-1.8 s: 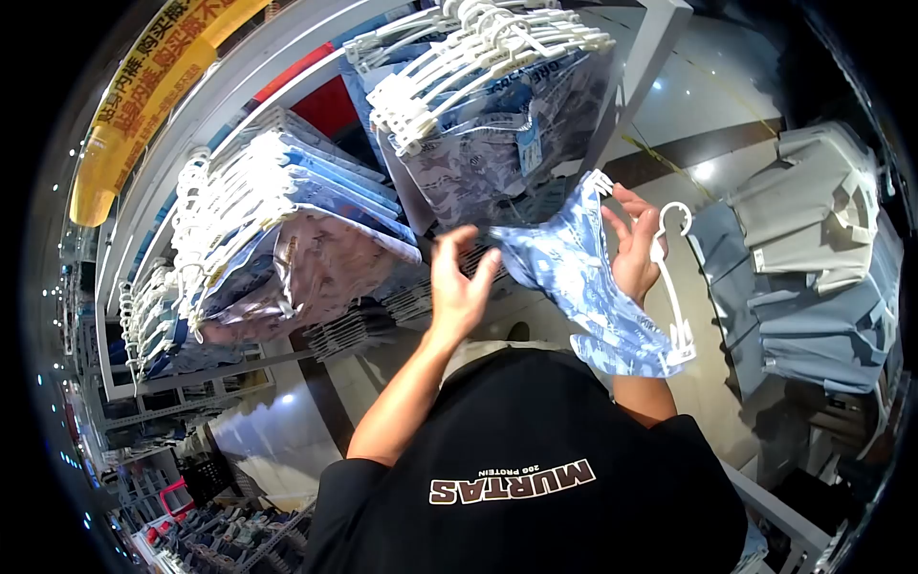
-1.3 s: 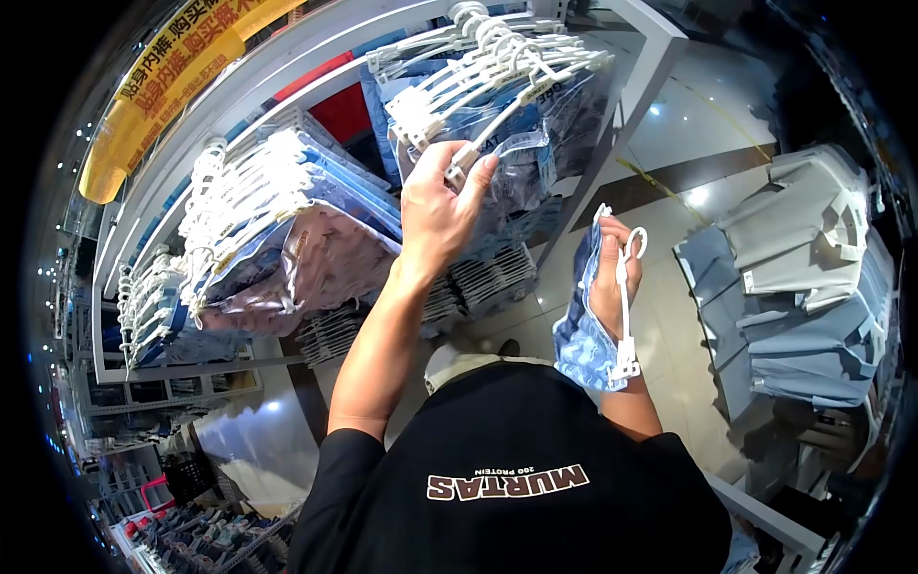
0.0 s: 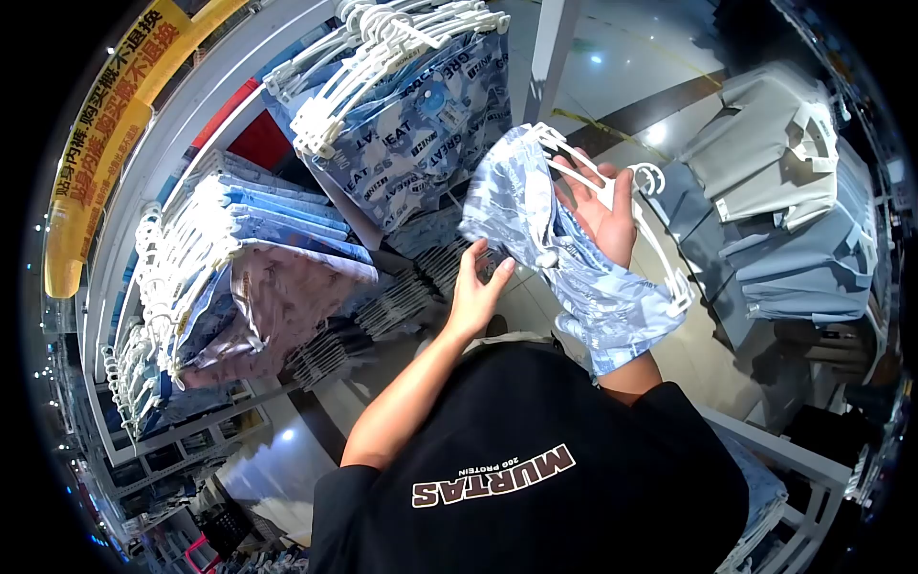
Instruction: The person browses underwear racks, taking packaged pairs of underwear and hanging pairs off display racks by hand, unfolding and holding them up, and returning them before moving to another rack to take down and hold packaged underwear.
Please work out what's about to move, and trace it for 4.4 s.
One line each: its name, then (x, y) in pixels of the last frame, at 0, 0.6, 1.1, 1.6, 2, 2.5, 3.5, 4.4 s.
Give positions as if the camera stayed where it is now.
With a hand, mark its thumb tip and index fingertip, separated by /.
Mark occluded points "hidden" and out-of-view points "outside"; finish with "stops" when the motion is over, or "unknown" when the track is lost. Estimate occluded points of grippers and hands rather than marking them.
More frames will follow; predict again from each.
light blue patterned briefs on white hanger: (620, 309) (622, 319) (547, 316) (546, 319) (560, 292) (563, 295) (581, 300) (489, 240)
grey patterned briefs on white hanger: (516, 204) (529, 244) (510, 277) (482, 283) (432, 250) (390, 359) (430, 268) (480, 236)
left hand: (511, 264)/(485, 243) (514, 283)/(511, 274) (517, 287)/(517, 298) (498, 279)/(506, 298) (373, 277)/(377, 264) (285, 287)/(319, 286) (393, 261)/(380, 261) (466, 292)/(447, 254)
right hand: (632, 174)/(597, 167) (626, 178)/(596, 177) (511, 241)/(505, 227) (510, 248)/(494, 232) (575, 202)/(563, 195) (582, 192)/(558, 193) (608, 192)/(593, 215) (478, 208)/(487, 203)

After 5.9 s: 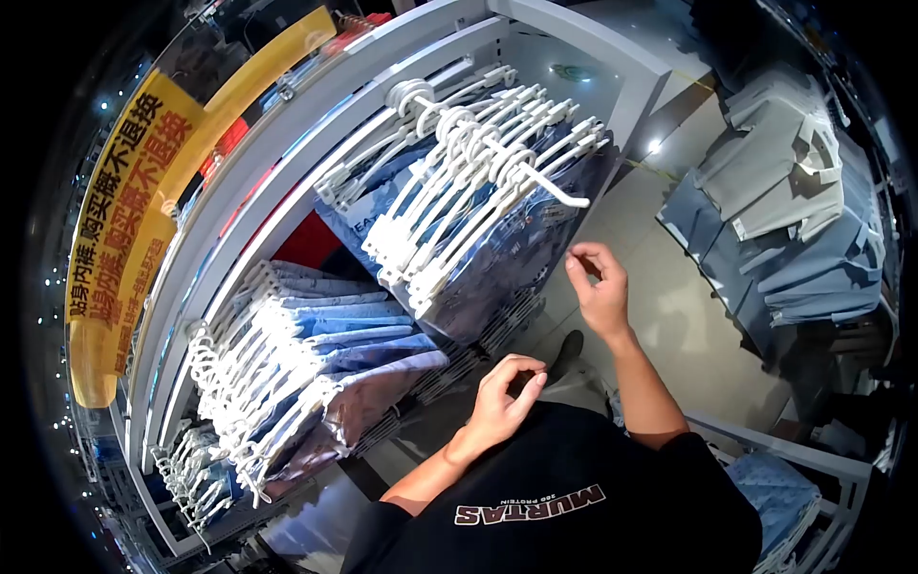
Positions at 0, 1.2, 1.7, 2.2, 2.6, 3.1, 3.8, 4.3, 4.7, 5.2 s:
left hand: (542, 378)/(539, 368) (617, 251)/(608, 257) (628, 174)/(623, 175) (545, 171)/(542, 179) (512, 147)/(519, 155) (505, 152)/(509, 159) (451, 146)/(459, 150) (447, 143)/(452, 144) (418, 111)/(418, 116) (368, 43)/(377, 48)
right hand: (567, 265)/(572, 250) (673, 286)/(670, 284) (689, 236)/(684, 236) (619, 139)/(617, 140) (584, 112)/(587, 112) (465, 69)/(464, 72) (358, 95)/(356, 101) (331, 100)/(329, 109) (324, 76)/(325, 86) (336, 46)/(337, 56)

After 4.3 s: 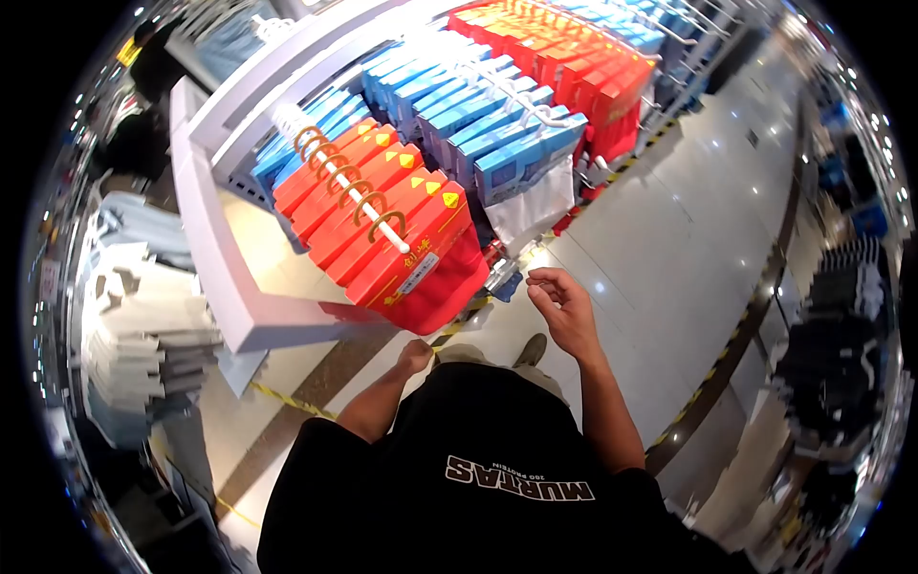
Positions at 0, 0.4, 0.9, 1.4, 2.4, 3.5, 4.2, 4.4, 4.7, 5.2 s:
red underwear pack with hook: (430, 265) (430, 265) (432, 289) (511, 321) (482, 375) (500, 374) (504, 381) (510, 375) (542, 356) (636, 327)
left hand: (432, 351)/(429, 354) (429, 333)/(430, 328) (421, 329)/(406, 318) (495, 370)/(483, 370) (452, 393)/(457, 389) (489, 403)/(488, 402) (502, 396)/(514, 392) (506, 385)/(519, 384) (536, 364)/(551, 365) (637, 342)/(637, 341)
right hand: (532, 291)/(532, 276) (524, 285)/(511, 251) (468, 289)/(453, 242) (544, 299)/(520, 275) (502, 367)/(493, 337) (522, 348)/(515, 337) (511, 404)/(510, 386) (520, 396)/(518, 380) (556, 374)/(551, 365) (649, 324)/(644, 328)

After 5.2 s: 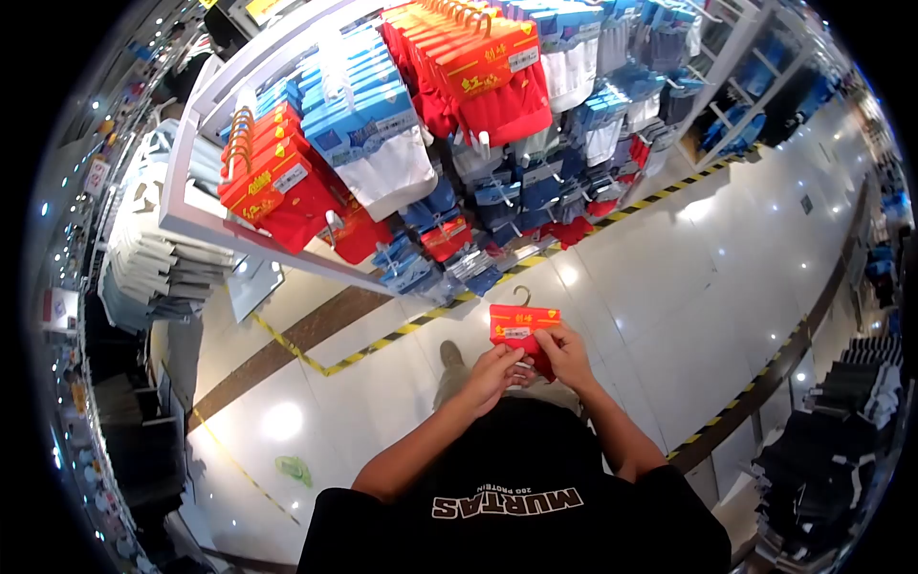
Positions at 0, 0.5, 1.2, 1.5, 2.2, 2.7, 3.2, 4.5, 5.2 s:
red underwear pack with hook: (524, 333) (537, 326) (556, 318) (563, 318) (555, 329) (567, 335) (573, 322) (459, 240) (447, 236)
left hand: (518, 349)/(525, 350) (534, 359)/(540, 354) (546, 342)/(546, 337) (554, 346)/(551, 348) (548, 345)/(550, 342) (557, 354)/(557, 349) (541, 365)/(537, 361) (444, 321)/(443, 320) (415, 313)/(413, 314)
right hand: (539, 333)/(537, 338) (555, 336)/(551, 332) (574, 330)/(572, 331) (580, 328)/(579, 324) (561, 367)/(562, 336) (574, 338)/(573, 331) (586, 318)/(594, 287) (468, 238)/(469, 231) (452, 236)/(457, 216)

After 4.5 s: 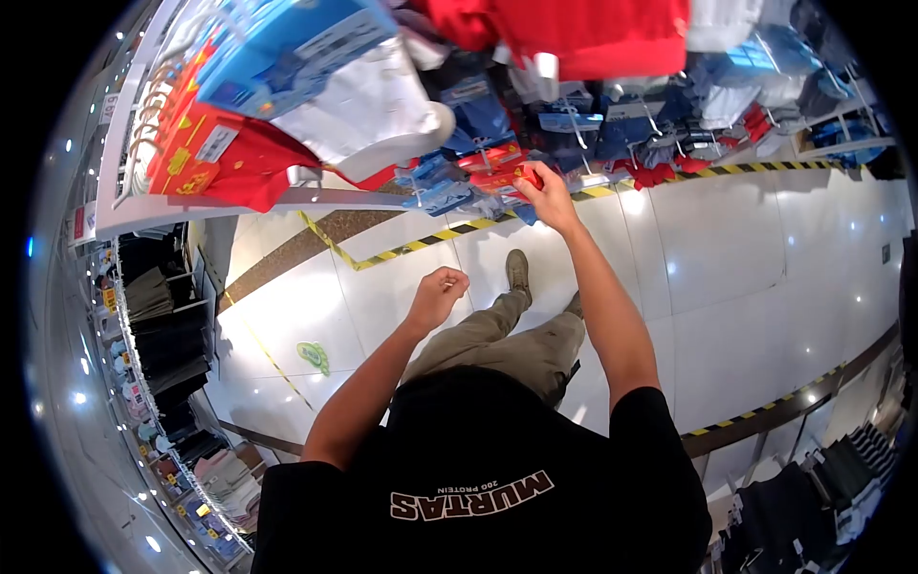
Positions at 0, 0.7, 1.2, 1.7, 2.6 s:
red underwear pack with hook: (505, 179) (492, 169) (486, 169) (490, 184) (562, 221)
red underwear pack with hook: (488, 158) hidden hidden (490, 172) (558, 209)
left hand: (466, 284)/(466, 281) (432, 266)/(431, 265) (444, 185)/(442, 169) (455, 156)/(462, 139) (482, 194)/(485, 185)
right hand: (518, 180)/(521, 169) (498, 170)/(509, 144) (494, 173)/(507, 149) (507, 189)/(508, 170) (576, 223)/(577, 206)

